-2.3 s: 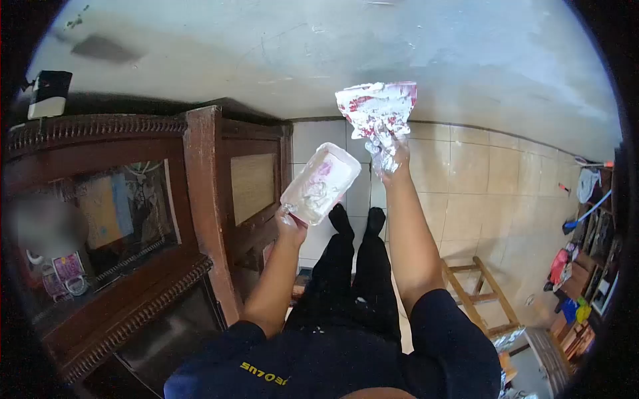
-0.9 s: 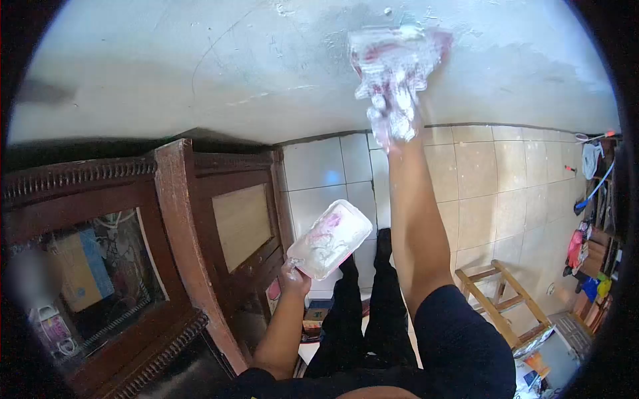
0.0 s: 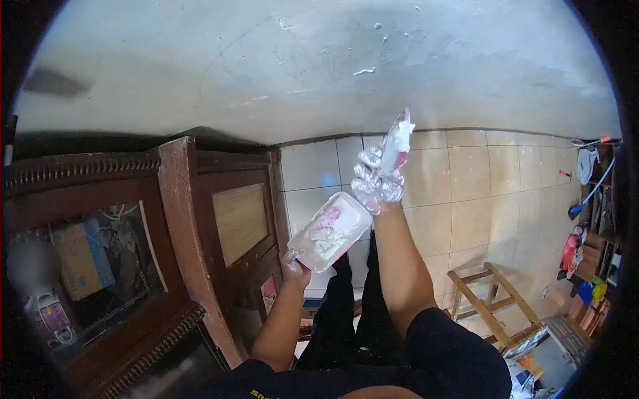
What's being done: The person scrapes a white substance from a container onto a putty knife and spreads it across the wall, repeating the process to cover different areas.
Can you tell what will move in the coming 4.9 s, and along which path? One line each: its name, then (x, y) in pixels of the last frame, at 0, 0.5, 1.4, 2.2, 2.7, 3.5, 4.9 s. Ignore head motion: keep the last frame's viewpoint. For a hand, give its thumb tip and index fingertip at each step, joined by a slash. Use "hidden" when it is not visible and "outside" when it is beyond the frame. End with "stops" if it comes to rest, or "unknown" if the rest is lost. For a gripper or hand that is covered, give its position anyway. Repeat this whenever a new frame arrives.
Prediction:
white rectangular plastic putty container: (329, 231) (320, 233) (315, 235) (322, 237) (323, 245) stops
wide red putty knife coated in white putty: (397, 143) (360, 60) (384, 73) (368, 40) (406, 68) (391, 57) (347, 66)
left hand: (294, 249)/(304, 236) (288, 252)/(299, 237) (281, 253)/(292, 239) (286, 253)/(297, 240) (286, 260)/(301, 244) (286, 261)/(300, 247) (284, 263)/(297, 250)
right hand: (395, 157)/(381, 154) (359, 82)/(360, 78) (395, 87)/(386, 83) (380, 68)/(378, 65) (416, 89)/(407, 82) (398, 74)/(394, 72) (359, 86)/(357, 82)

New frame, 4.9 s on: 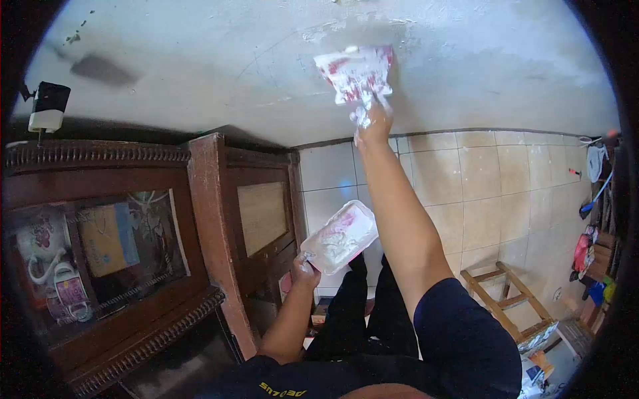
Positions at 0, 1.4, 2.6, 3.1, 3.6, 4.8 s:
white rectangular plastic putty container: (339, 237) (330, 192) (307, 232) (315, 228) (317, 229) (332, 234)
wide red putty knife coated in white putty: (357, 74) (363, 214) (374, 226) (374, 282) (366, 235) (365, 237)
left hand: (305, 251)/(317, 240) (297, 229)/(313, 207) (271, 259)/(287, 236) (270, 252)/(289, 232) (274, 243)/(273, 225) (304, 241)/(301, 233)
right hand: (368, 92)/(367, 88) (390, 252)/(373, 235) (398, 220)/(392, 211) (391, 269)/(390, 260) (387, 228)/(383, 208) (371, 220)/(366, 217)

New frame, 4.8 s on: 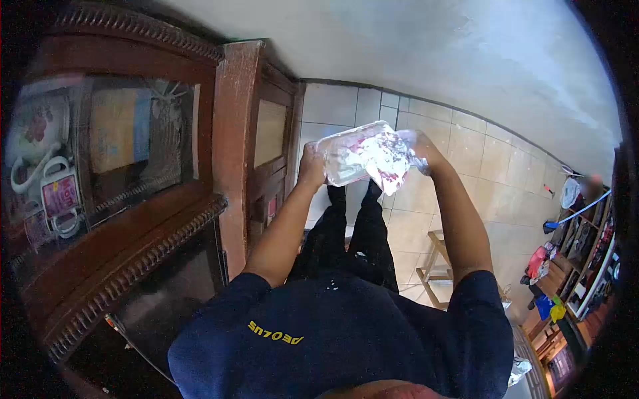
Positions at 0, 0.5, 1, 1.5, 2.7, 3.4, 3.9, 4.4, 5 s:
white rectangular plastic putty container: (351, 153) (355, 129) (353, 137) (354, 129) (347, 120) (351, 130) (354, 140) (353, 141) (344, 150)
wide red putty knife coated in white putty: (386, 159) (402, 141) (390, 161) (393, 143) (477, 20) (466, 33) (431, 45) (445, 16) (458, 25)
left hand: (325, 154)/(321, 147) (320, 136)/(323, 131) (319, 142)/(318, 138) (323, 139)/(322, 130) (311, 129)/(319, 125) (319, 135)/(326, 133) (324, 143)/(330, 141) (324, 145)/(329, 144) (316, 157)/(319, 152)
right hand: (396, 145)/(390, 142) (421, 152)/(412, 142) (405, 177)/(396, 176) (415, 170)/(399, 155) (474, 39)/(477, 30) (461, 46)/(465, 38) (433, 57)/(435, 54) (444, 32)/(447, 28) (457, 43)/(457, 34)

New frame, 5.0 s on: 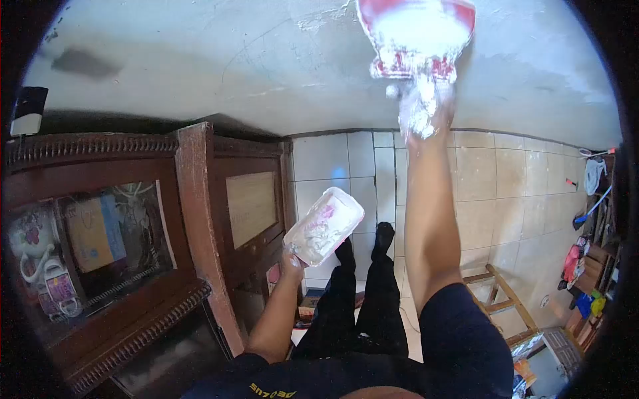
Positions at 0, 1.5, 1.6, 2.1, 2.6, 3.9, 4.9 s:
white rectangular plastic putty container: (323, 226) (312, 223) (313, 222) (310, 225) (308, 227) (314, 227) (322, 220)
wide red putty knife coated in white putty: (414, 35) (398, 1) (381, 54) (420, 5) (379, 119) (355, 125) (424, 32)
left hand: (290, 242)/(296, 233) (278, 239)/(289, 229) (279, 238)/(290, 230) (277, 240)/(288, 229) (276, 241)/(287, 230) (280, 244)/(288, 235) (288, 234)/(297, 224)
right hand: (419, 67)/(419, 51) (409, 32)/(411, 23) (388, 74)/(392, 68) (429, 44)/(419, 28) (392, 132)/(391, 120) (363, 134)/(365, 129) (428, 60)/(421, 48)

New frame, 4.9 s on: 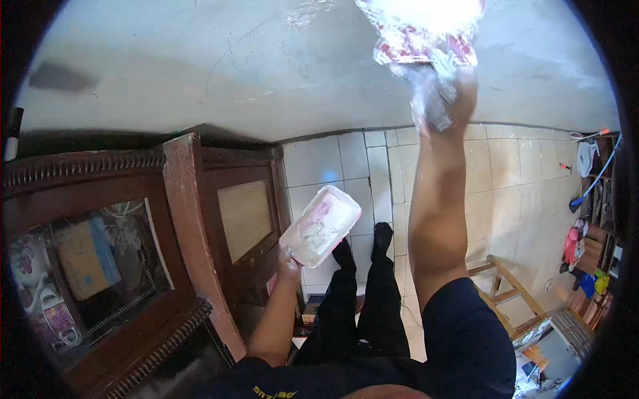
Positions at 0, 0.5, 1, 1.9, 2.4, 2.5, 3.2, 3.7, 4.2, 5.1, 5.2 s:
white rectangular plastic putty container: (321, 226) (326, 230) (320, 232) (325, 384) outside outside outside (328, 395) (319, 395) outside outside
wide red putty knife coated in white putty: (423, 22) (371, 116) (352, 93) outside outside outside outside outside outside outside outside
left hand: (287, 244)/(296, 232) (294, 247)/(301, 236) (290, 251)/(289, 241) (255, 369)/(264, 349) outside/(255, 391) (245, 398)/(249, 387) outside/(275, 395) (280, 383)/(288, 370) (276, 385)/(284, 373) outside/(289, 393) (267, 395)/(287, 383)
right hand: (431, 51)/(420, 40) (383, 130)/(383, 120) (363, 110)/(363, 108) outside outside outside outside outside outside outside outside

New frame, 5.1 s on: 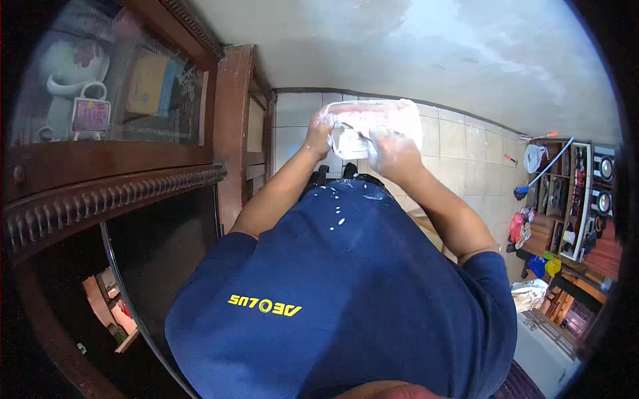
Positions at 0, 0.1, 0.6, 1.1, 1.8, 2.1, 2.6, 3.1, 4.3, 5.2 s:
white rectangular plastic putty container: (372, 129) (369, 129) (365, 132) (364, 131) (372, 137) (380, 142) (381, 147) (378, 151) (369, 157) (354, 129)
wide red putty knife coated in white putty: (361, 136) (358, 136) (371, 128) (377, 125) (394, 129) (373, 141) (387, 146) (400, 144) (371, 155) (384, 153)
left hand: (338, 118)/(352, 109) (336, 120)/(348, 110) (334, 121)/(350, 112) (333, 124)/(348, 111) (342, 131)/(356, 115) (348, 132)/(362, 119) (349, 137)/(366, 125) (348, 139)/(368, 124) (349, 138)/(355, 129) (325, 125)/(324, 112)
right hand: (375, 150)/(373, 132) (375, 149)/(374, 134) (386, 133)/(386, 113) (386, 124)/(390, 113) (404, 127)/(417, 123) (389, 148)/(387, 130) (397, 147)/(396, 128) (412, 154)/(412, 133) (381, 168)/(374, 139) (399, 150)/(384, 145)

